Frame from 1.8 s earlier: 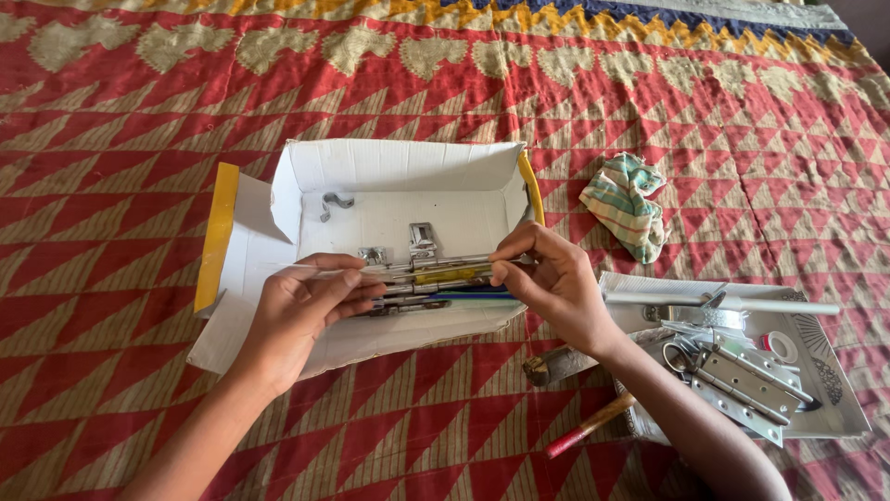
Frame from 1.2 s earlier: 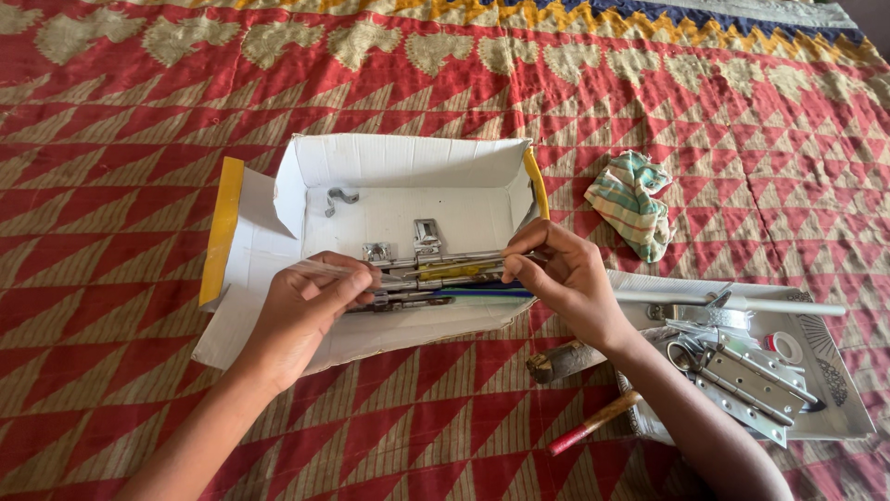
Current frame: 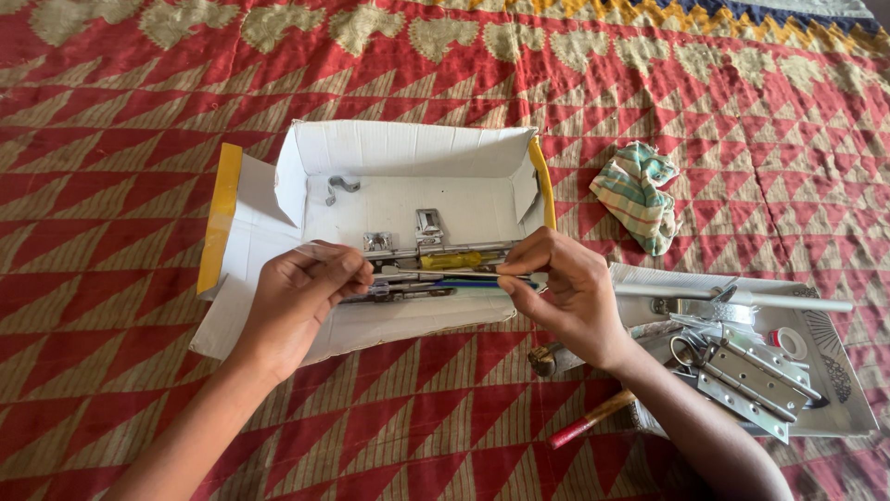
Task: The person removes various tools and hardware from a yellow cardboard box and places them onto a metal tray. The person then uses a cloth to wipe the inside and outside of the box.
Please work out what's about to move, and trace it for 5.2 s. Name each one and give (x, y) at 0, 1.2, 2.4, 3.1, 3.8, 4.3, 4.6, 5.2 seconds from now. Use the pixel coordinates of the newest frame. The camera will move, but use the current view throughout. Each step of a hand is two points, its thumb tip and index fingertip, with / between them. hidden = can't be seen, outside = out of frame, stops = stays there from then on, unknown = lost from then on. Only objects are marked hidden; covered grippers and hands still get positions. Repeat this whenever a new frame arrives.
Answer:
thin metal tool in clear sleeve: (428, 274) (427, 282) (411, 266) (451, 200) (438, 218) (508, 241) (689, 281) (760, 329)
left hand: (348, 263)/(358, 264) (348, 259)/(357, 266) (369, 238)/(376, 234) (510, 244)/(514, 244) (503, 250)/(507, 246) (568, 270)/(566, 252) (666, 281)/(669, 265) (721, 326)/(729, 320)
right hand: (508, 283)/(509, 273) (492, 300)/(498, 290) (459, 317)/(451, 281) (513, 268)/(520, 250) (521, 258)/(516, 243) (601, 269)/(586, 256) (758, 317)/(740, 305) (801, 340)/(798, 331)

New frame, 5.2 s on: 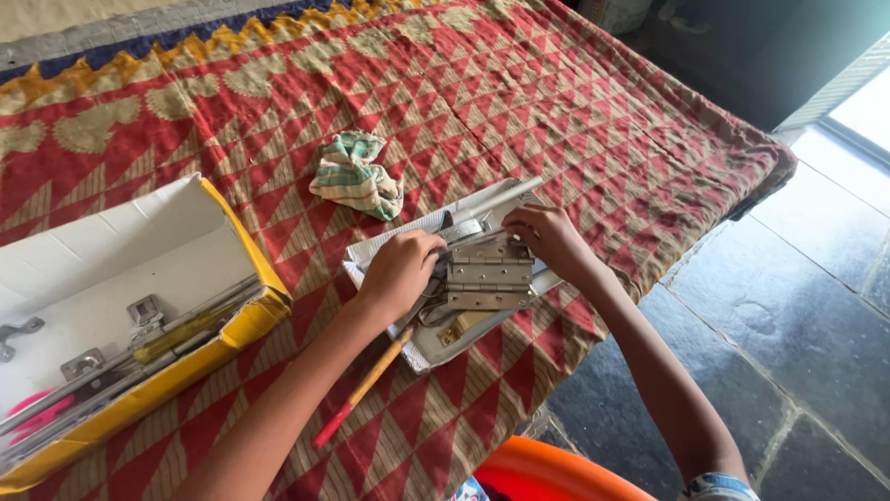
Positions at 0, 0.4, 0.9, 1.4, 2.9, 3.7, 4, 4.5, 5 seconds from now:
green and blue folding razor: (240, 339) (240, 339) (240, 339) (240, 339) (240, 339) (218, 336) (191, 303) (177, 271) (213, 255)
left hand: (438, 254)/(444, 245) (428, 259)/(428, 238) (356, 248)/(353, 231) (69, 382)/(66, 354) (111, 482)/(110, 444) (77, 494)/(89, 447) (85, 441)/(91, 435) (140, 354)/(110, 310) (162, 330)/(139, 275)
right hand: (507, 229)/(504, 223) (524, 215)/(516, 205) (506, 223)/(482, 217) (310, 262)/(292, 257) (162, 365)/(86, 340) (197, 330)/(197, 325) (142, 312)/(152, 303) (124, 288)/(136, 281) (175, 265)/(181, 264)

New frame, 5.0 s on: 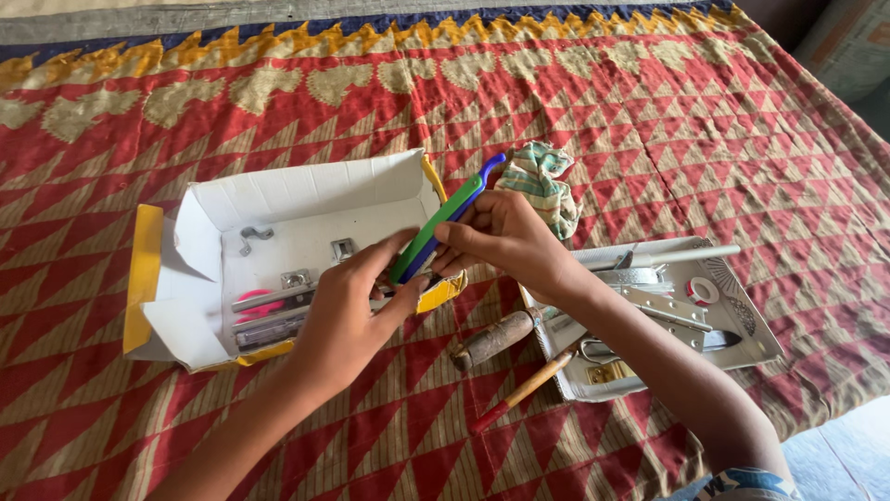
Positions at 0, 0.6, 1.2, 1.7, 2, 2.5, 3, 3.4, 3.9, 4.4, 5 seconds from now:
green and blue folding razor: (439, 225) (466, 230) (475, 231) (465, 255) (466, 270) (461, 289) (500, 257) (512, 274) (517, 294) (502, 300) (512, 302)
left hand: (426, 282)/(421, 230) (449, 288)/(449, 254) (462, 290)/(458, 269) (465, 307)/(462, 285) (461, 315)/(460, 295) (459, 336)/(461, 311) (449, 306)/(460, 271) (428, 272)/(436, 256) (434, 269)/(429, 279) (409, 271)/(394, 316) (417, 274)/(414, 310)
right hand: (445, 229)/(436, 228) (476, 241)/(492, 200) (486, 251)/(485, 224) (472, 287)/(467, 282) (466, 307)/(462, 295) (470, 322)/(458, 312) (514, 323)/(497, 315) (585, 334)/(576, 357) (648, 291)/(581, 279) (613, 308)/(607, 260) (621, 304)/(615, 262)

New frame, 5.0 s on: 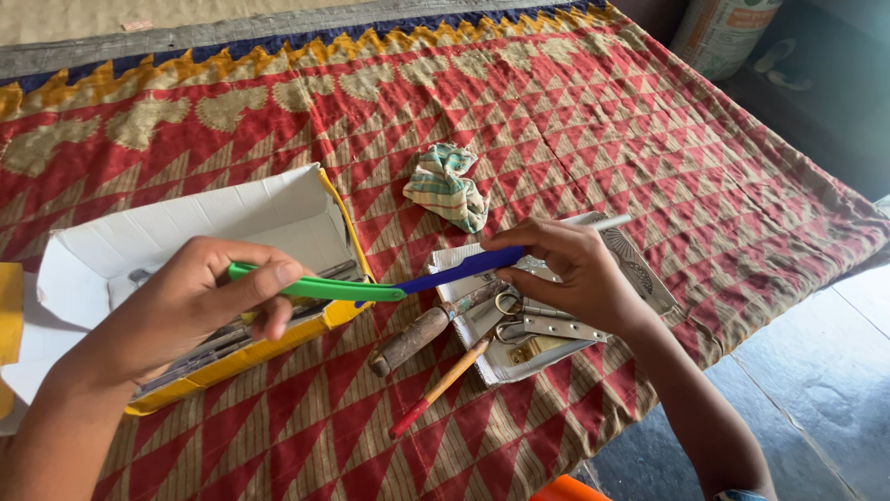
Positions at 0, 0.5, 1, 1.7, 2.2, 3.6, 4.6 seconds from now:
green and blue folding razor: (392, 292) (487, 238) (520, 213) (488, 198) (481, 246) (502, 216) (584, 193)
left hand: (283, 279)/(298, 315) (393, 252)/(421, 241) (469, 258)/(480, 233) (451, 252)/(460, 252) (471, 234)/(485, 273) (424, 245)/(420, 259) (403, 232)/(408, 222)
right hand: (502, 280)/(491, 242) (527, 228)/(506, 197) (530, 182)/(514, 163) (519, 208)/(522, 170) (499, 225)/(499, 205) (462, 256)/(458, 223) (541, 223)/(525, 205)

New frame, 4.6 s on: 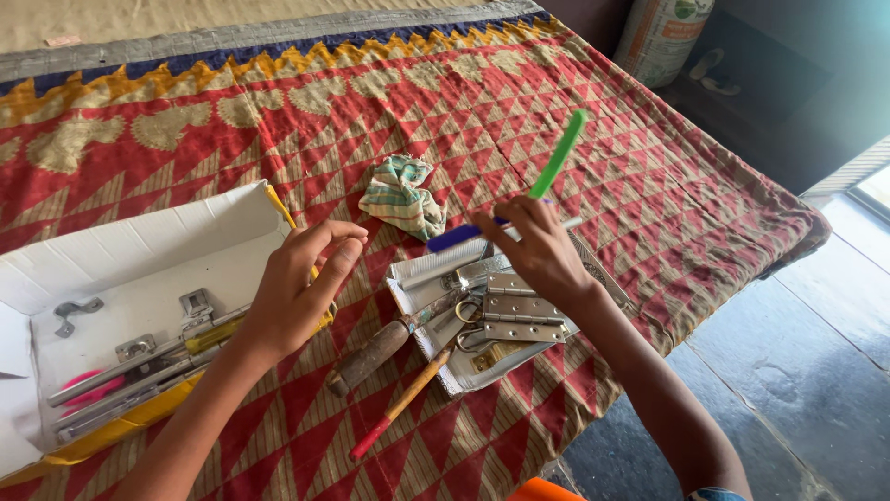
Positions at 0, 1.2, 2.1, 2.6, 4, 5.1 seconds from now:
green and blue folding razor: (533, 199) (546, 228) (573, 237) (579, 236) (514, 257) (507, 268)
left hand: (354, 246)/(361, 236) (415, 291)/(411, 261) (422, 289)/(420, 262) (434, 285)/(432, 266) (471, 247)/(449, 224) (477, 254)/(478, 247)
right hand: (494, 230)/(477, 213) (516, 259)/(507, 248) (534, 263)/(526, 249) (545, 259)/(540, 245) (490, 291)/(507, 211) (506, 292)/(497, 254)

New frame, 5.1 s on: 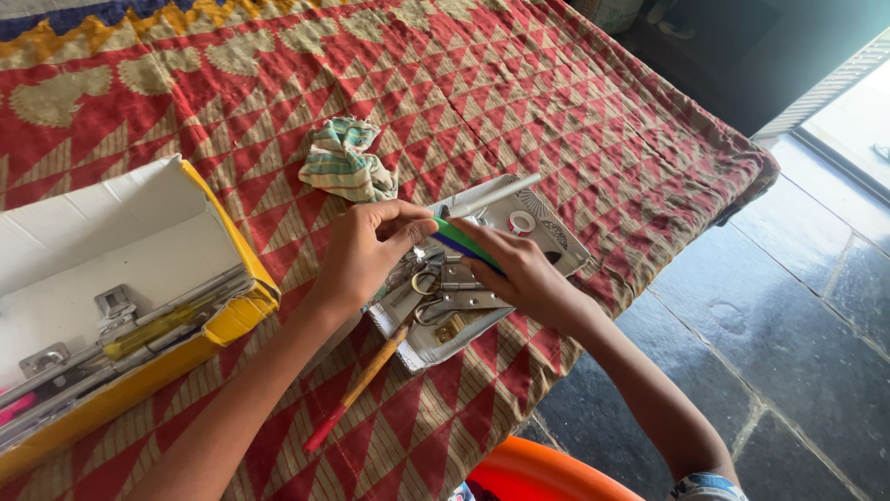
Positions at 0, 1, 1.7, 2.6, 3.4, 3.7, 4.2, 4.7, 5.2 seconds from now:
green and blue folding razor: (464, 242) (500, 248) stops
long steel door bolt with hasp: (118, 328) (118, 328) (118, 328) (123, 327) (232, 271) (346, 264) (456, 236) (478, 245) (473, 248)
left hand: (430, 228)/(432, 220) (367, 247)/(379, 247) outside (25, 387)/(17, 370) (103, 368)/(112, 352) (220, 346)/(226, 315) (375, 268)/(382, 251) (414, 274)/(417, 256) (408, 278)/(411, 255)
right hand: (466, 267)/(454, 226) (514, 221)/(522, 200) (126, 296)/(121, 276) (154, 322)/(129, 312) (296, 238)/(236, 230) (418, 241)/(375, 236) (521, 237)/(504, 219) (523, 246)/(515, 232) (521, 242)/(513, 230)

